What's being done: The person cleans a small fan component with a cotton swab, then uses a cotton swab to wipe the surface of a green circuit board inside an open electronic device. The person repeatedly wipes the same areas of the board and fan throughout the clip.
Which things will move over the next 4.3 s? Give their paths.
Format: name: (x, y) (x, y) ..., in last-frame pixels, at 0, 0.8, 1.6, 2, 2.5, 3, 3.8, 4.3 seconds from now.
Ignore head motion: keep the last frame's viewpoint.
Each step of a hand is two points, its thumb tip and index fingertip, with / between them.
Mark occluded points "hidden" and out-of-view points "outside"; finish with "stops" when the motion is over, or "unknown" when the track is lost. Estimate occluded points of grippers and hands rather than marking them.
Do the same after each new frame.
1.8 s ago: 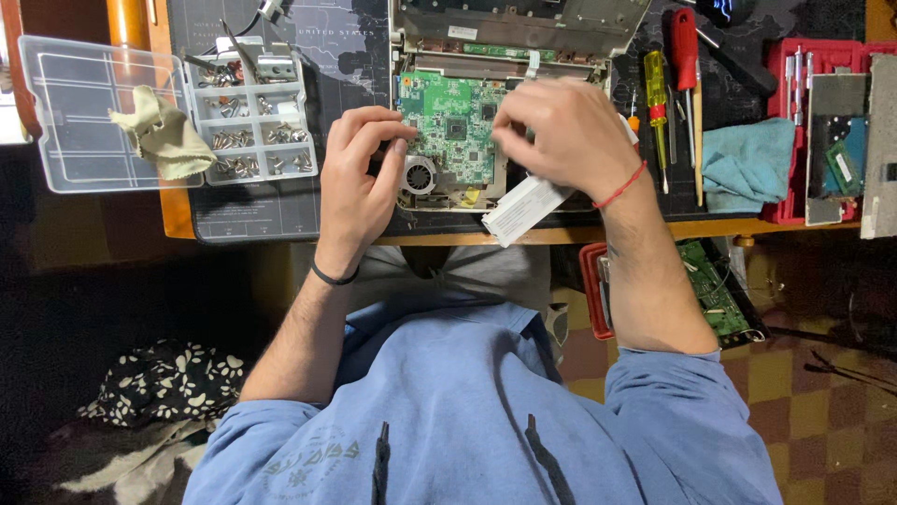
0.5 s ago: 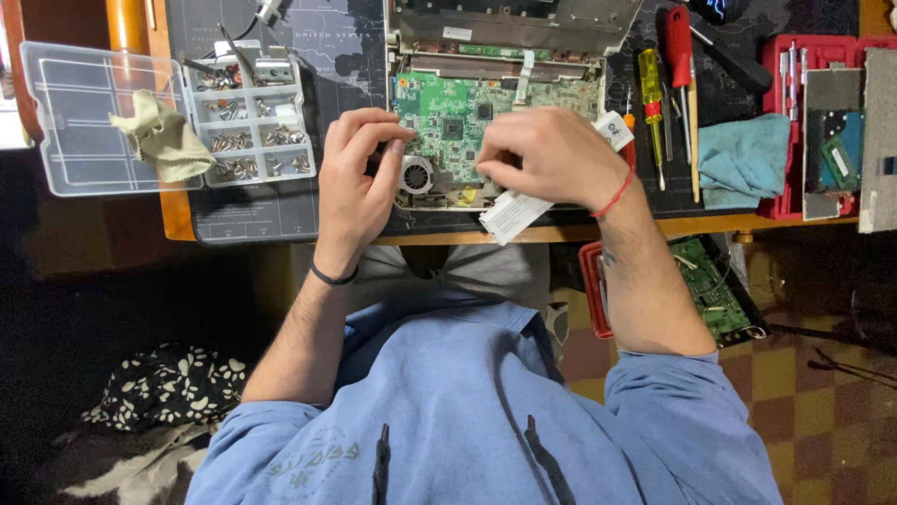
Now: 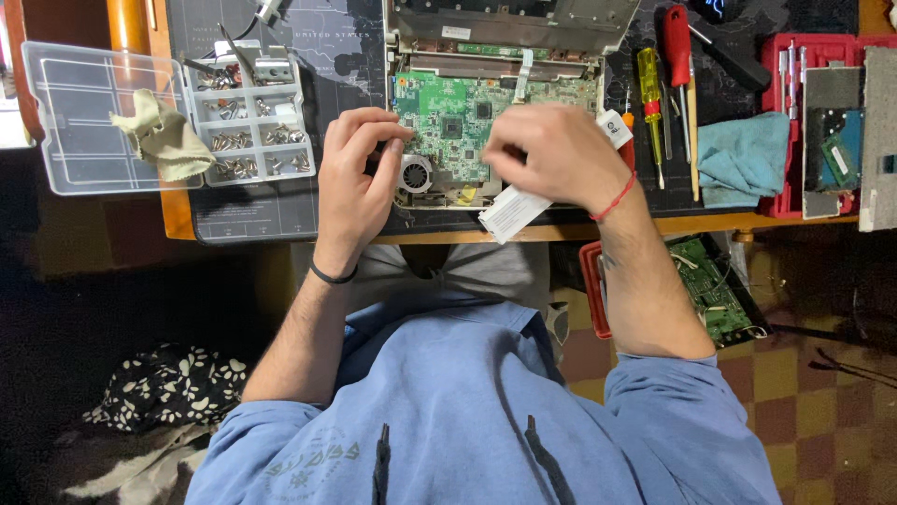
cotton swab: (480, 170) (485, 177) (481, 182) (483, 179) (485, 174) hidden hidden (451, 177)
right hand: (490, 152)/(497, 163) (491, 166)/(502, 175) (487, 174)/(500, 179) (491, 152)/(506, 160) (490, 171)/(503, 176) (492, 127)/(503, 145) (462, 158)/(471, 172) (458, 166)/(465, 176)

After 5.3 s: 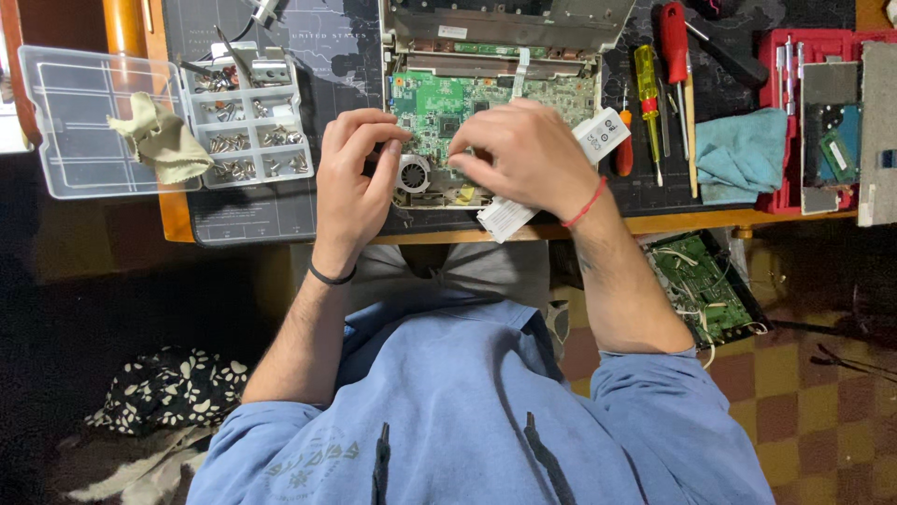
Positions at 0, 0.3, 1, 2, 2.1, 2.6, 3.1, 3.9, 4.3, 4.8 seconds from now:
cotton swab: (454, 172) (455, 171) (448, 174) (451, 173) (450, 185) (453, 180) (445, 175) (519, 142) (557, 143) (531, 147)
right hand: (454, 153)/(454, 158) (458, 160)/(461, 165) (456, 165)/(459, 173) (456, 168)/(462, 174) (455, 181)/(464, 181) (459, 176)/(469, 179) (451, 165)/(457, 174) (524, 140)/(533, 146) (566, 137)/(569, 142) (531, 147)/(540, 151)

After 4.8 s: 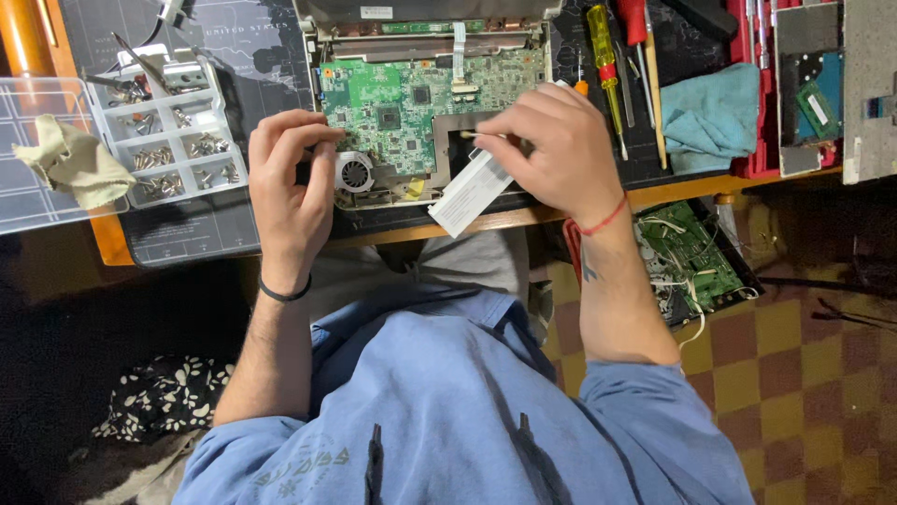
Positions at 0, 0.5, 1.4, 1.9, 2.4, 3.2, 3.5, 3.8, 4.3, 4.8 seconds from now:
cotton swab: (474, 135) (451, 136) (494, 82) (452, 86) (438, 64) (424, 61) (415, 78) (424, 66) (424, 58) (399, 100)
right hand: (473, 134)/(484, 138) (448, 129)/(463, 136) (496, 76)/(501, 85) (454, 80)/(462, 88) (445, 58)/(457, 69) (436, 46)/(447, 71) (413, 69)/(427, 86) (437, 56)/(444, 72) (435, 47)/(437, 58) (405, 87)/(414, 97)

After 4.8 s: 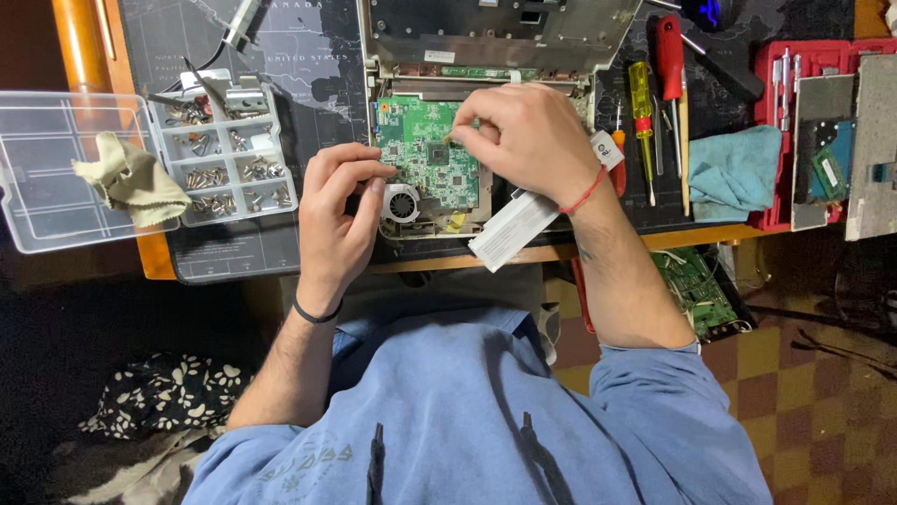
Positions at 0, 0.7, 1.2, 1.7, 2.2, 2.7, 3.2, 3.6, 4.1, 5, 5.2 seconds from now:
cotton swab: (451, 137) (477, 235) (471, 295) (477, 311) (510, 239) (523, 131) (498, 130) (496, 125) (494, 123) (521, 147) (520, 187)
left hand: (375, 177)/(392, 174) (386, 216)/(402, 207) (457, 297)/(461, 303) (446, 321)/(444, 305) (408, 247)/(444, 255) (389, 162)/(403, 142) (395, 159)/(401, 139) (396, 161)/(401, 141) (397, 160)/(402, 143) (384, 158)/(396, 145) (460, 189)/(477, 178)
right hand: (459, 127)/(465, 135) (493, 224)/(483, 229) (482, 279)/(474, 287) (488, 303)/(478, 295) (521, 233)/(518, 230) (543, 123)/(537, 137) (503, 119)/(502, 139) (501, 113)/(506, 134) (508, 110)/(516, 121) (529, 142)/(528, 148) (526, 191)/(526, 178)

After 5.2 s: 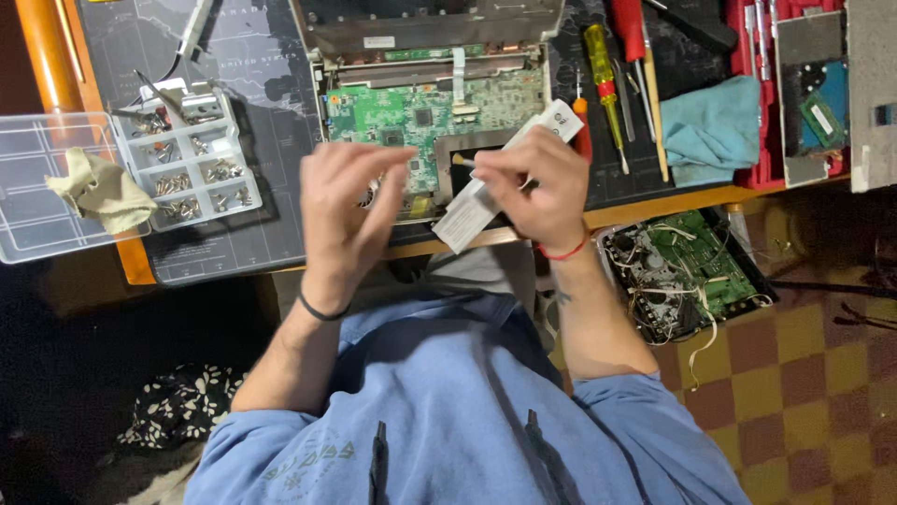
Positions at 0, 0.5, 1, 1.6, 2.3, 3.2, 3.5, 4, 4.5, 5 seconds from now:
cotton swab: (467, 163) (444, 140) (462, 96) (473, 106) (494, 130) (517, 102) (506, 141) (473, 213) (519, 147) (546, 71)
left hand: (402, 169)/(417, 155) (433, 147)/(446, 138) (451, 89)/(460, 83) (447, 103)/(439, 127) (477, 118)/(484, 122) (336, 153)/(343, 143) (382, 169)/(388, 167) (470, 233)/(464, 214) (389, 197)/(387, 186) (327, 139)/(332, 128)
right hand: (474, 166)/(472, 153) (532, 160)/(530, 146) (576, 148)/(569, 136) (588, 150)/(577, 145) (502, 143)/(512, 119) (526, 97)/(527, 99) (510, 135)/(519, 130) (483, 201)/(480, 197) (533, 147)/(536, 144) (559, 63)/(559, 67)

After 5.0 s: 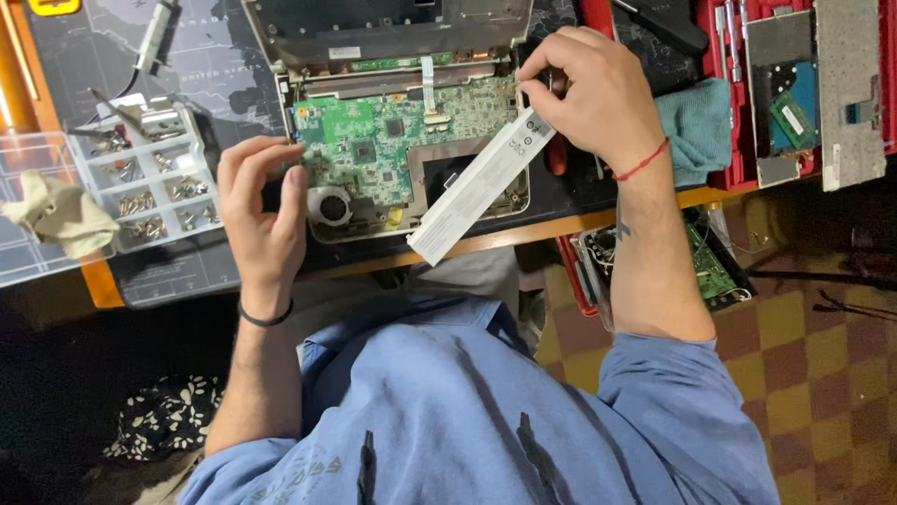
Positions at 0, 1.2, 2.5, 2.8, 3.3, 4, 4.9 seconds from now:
right hand: (530, 79)/(530, 83) (528, 62)/(515, 75) (520, 63)/(521, 63) (531, 63)/(525, 69) (531, 73)/(518, 83) (528, 80)/(515, 91) (526, 82)/(518, 93)

